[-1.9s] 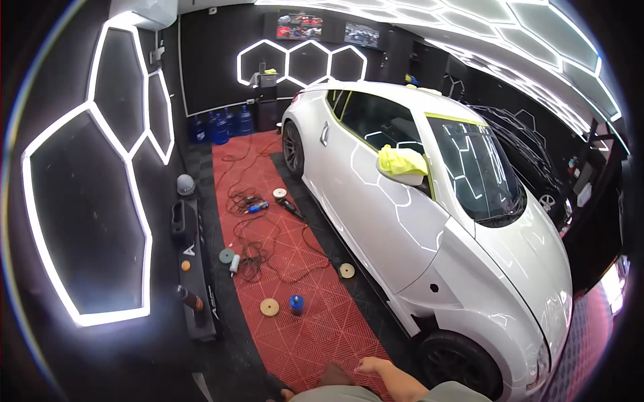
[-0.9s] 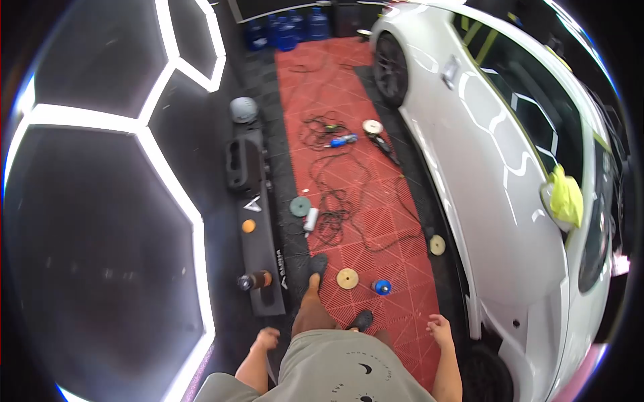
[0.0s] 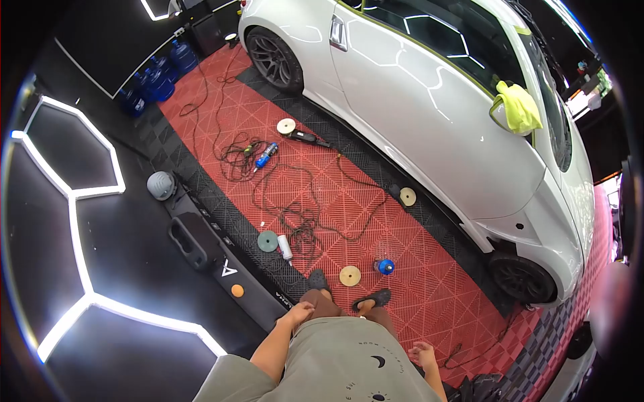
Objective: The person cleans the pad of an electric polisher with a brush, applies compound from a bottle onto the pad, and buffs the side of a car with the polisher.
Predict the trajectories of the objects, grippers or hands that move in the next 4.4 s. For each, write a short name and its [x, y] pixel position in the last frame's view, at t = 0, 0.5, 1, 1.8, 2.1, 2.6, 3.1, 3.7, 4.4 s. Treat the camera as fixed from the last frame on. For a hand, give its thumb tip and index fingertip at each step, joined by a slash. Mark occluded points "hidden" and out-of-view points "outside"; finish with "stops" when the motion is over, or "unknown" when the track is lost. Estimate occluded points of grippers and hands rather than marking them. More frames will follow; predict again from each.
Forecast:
black electric polisher with white pad: [303, 136] [303, 136] [303, 136] [303, 136] [303, 136] [303, 136] [313, 149] [326, 168] [328, 169]
black pad cleaning brush: [395, 192] [395, 192] [395, 192] [395, 192] [395, 192] [395, 192] [381, 181] [362, 167] [332, 162]
left hand: [313, 307]/[310, 302] [267, 301]/[266, 299] [270, 313]/[276, 304] [273, 260]/[278, 253] [280, 159]/[281, 155] [317, 139]/[309, 146] unknown
right hand: [414, 345]/[413, 341] [411, 325]/[404, 327] [400, 331]/[396, 331] [400, 234]/[398, 235] [416, 183]/[414, 182] [400, 216]/[404, 215] unknown

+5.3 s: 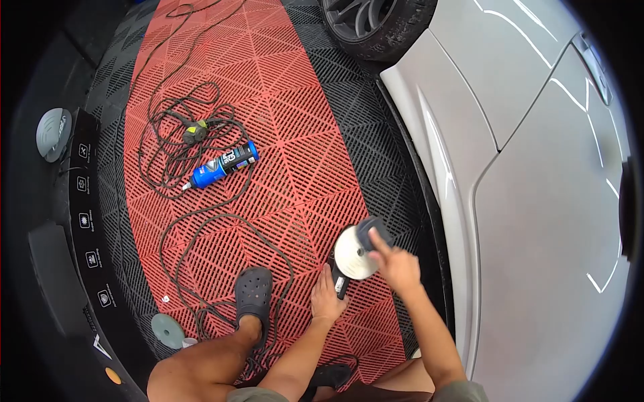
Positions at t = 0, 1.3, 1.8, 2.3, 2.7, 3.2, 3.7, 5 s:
black electric polisher with white pad: [342, 280] [347, 273] [347, 271] [344, 271] [344, 271] [345, 270] stops
black pad cleaning brush: [374, 237] [383, 228] [378, 238] [396, 222] [359, 254] [399, 212] [381, 235] [396, 216]
right hand: [368, 258]/[369, 233] [376, 250]/[375, 226] [376, 256]/[373, 232] [388, 242]/[392, 218] [368, 261]/[366, 236] [387, 238]/[388, 214] [379, 253]/[376, 229] [384, 243]/[383, 217]

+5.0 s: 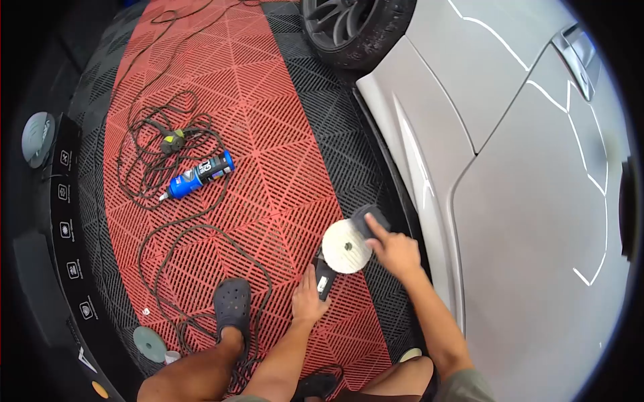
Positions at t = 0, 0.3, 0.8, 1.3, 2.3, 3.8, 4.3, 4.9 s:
black pad cleaning brush: [372, 223] [375, 224] [364, 223] [333, 257] [359, 238] [369, 220] [345, 252] [345, 249]
right hand: [361, 250]/[359, 224] [367, 248]/[367, 221] [364, 245]/[362, 220] [348, 260]/[341, 236] [365, 255]/[362, 230] [365, 240]/[364, 215] [352, 267]/[347, 241] [355, 255]/[355, 229]

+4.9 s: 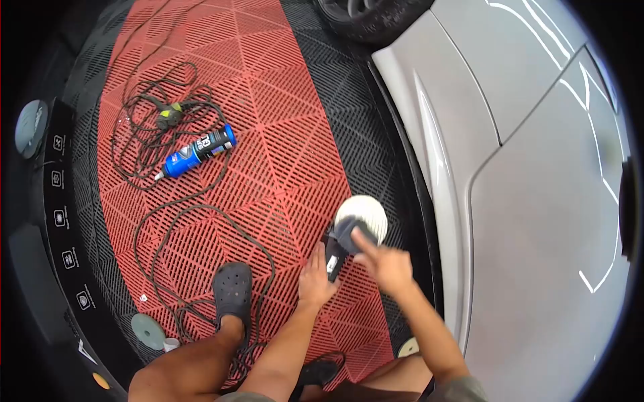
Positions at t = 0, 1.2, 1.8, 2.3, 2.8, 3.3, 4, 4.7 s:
black pad cleaning brush: [357, 236] [361, 240] [363, 228] [391, 199] [392, 196] [358, 224] [385, 196] [392, 199]
right hand: [367, 243]/[369, 215] [370, 248]/[367, 220] [367, 245]/[362, 217] [380, 225]/[382, 197] [381, 219]/[386, 190] [370, 230]/[367, 201] [380, 219]/[381, 191] [380, 224]/[384, 196]

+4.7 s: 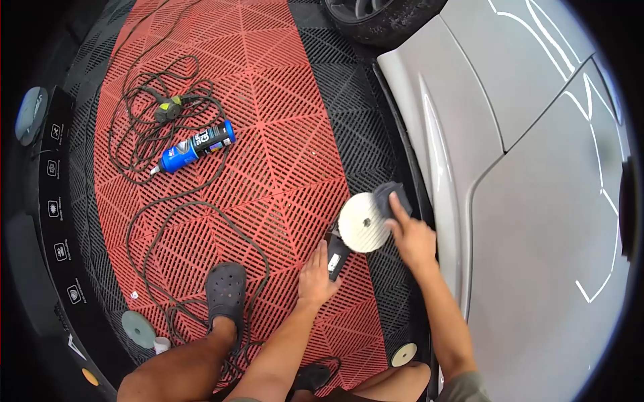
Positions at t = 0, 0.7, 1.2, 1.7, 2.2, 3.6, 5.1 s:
black pad cleaning brush: [393, 203] [358, 229] [392, 202] [383, 208] [370, 222] [403, 192] [398, 190]
right hand: [381, 229]/[385, 200] [363, 242]/[362, 212] [381, 225]/[384, 197] [377, 230]/[378, 202] [377, 231]/[379, 200] [391, 213]/[394, 186] [387, 211]/[391, 185]

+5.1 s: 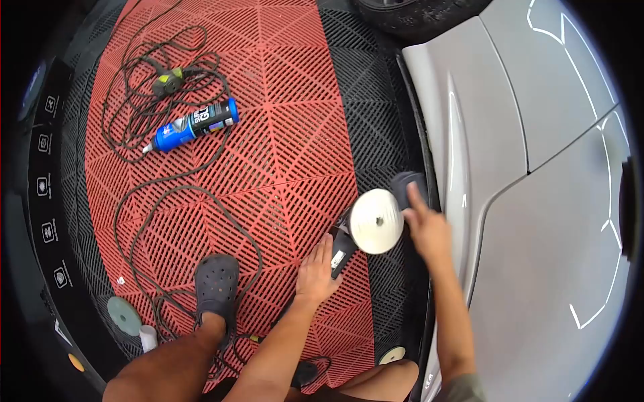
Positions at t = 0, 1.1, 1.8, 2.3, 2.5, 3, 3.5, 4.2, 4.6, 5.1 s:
black electric polisher with white pad: [343, 250] [342, 251] [342, 251] [348, 254] [346, 257] [340, 253] [331, 257] [346, 277] [368, 304] [359, 297]
black pad cleaning brush: [412, 194] [372, 229] [386, 211] [399, 289] [388, 290] [364, 284] [364, 284] [364, 284] [364, 284] hidden
blue Supra Max compound bottle: hidden hidden hidden hidden hidden hidden outside outside [406, 393] [385, 365]
left hand: [339, 273]/[327, 232] [338, 270]/[325, 230] [337, 272]/[325, 232] [342, 272]/[330, 233] [343, 272]/[332, 234] [339, 267]/[329, 231] [327, 273]/[329, 234] [345, 288]/[347, 246] [369, 304]/[368, 277] [418, 315]/[413, 297]
right hand: [400, 216]/[407, 189] [385, 239]/[390, 207] [389, 232]/[390, 203] [397, 309]/[408, 286] [370, 319]/[379, 299] [364, 329]/[367, 314] outside outside [414, 380]/[388, 377] [390, 362]/[361, 331]

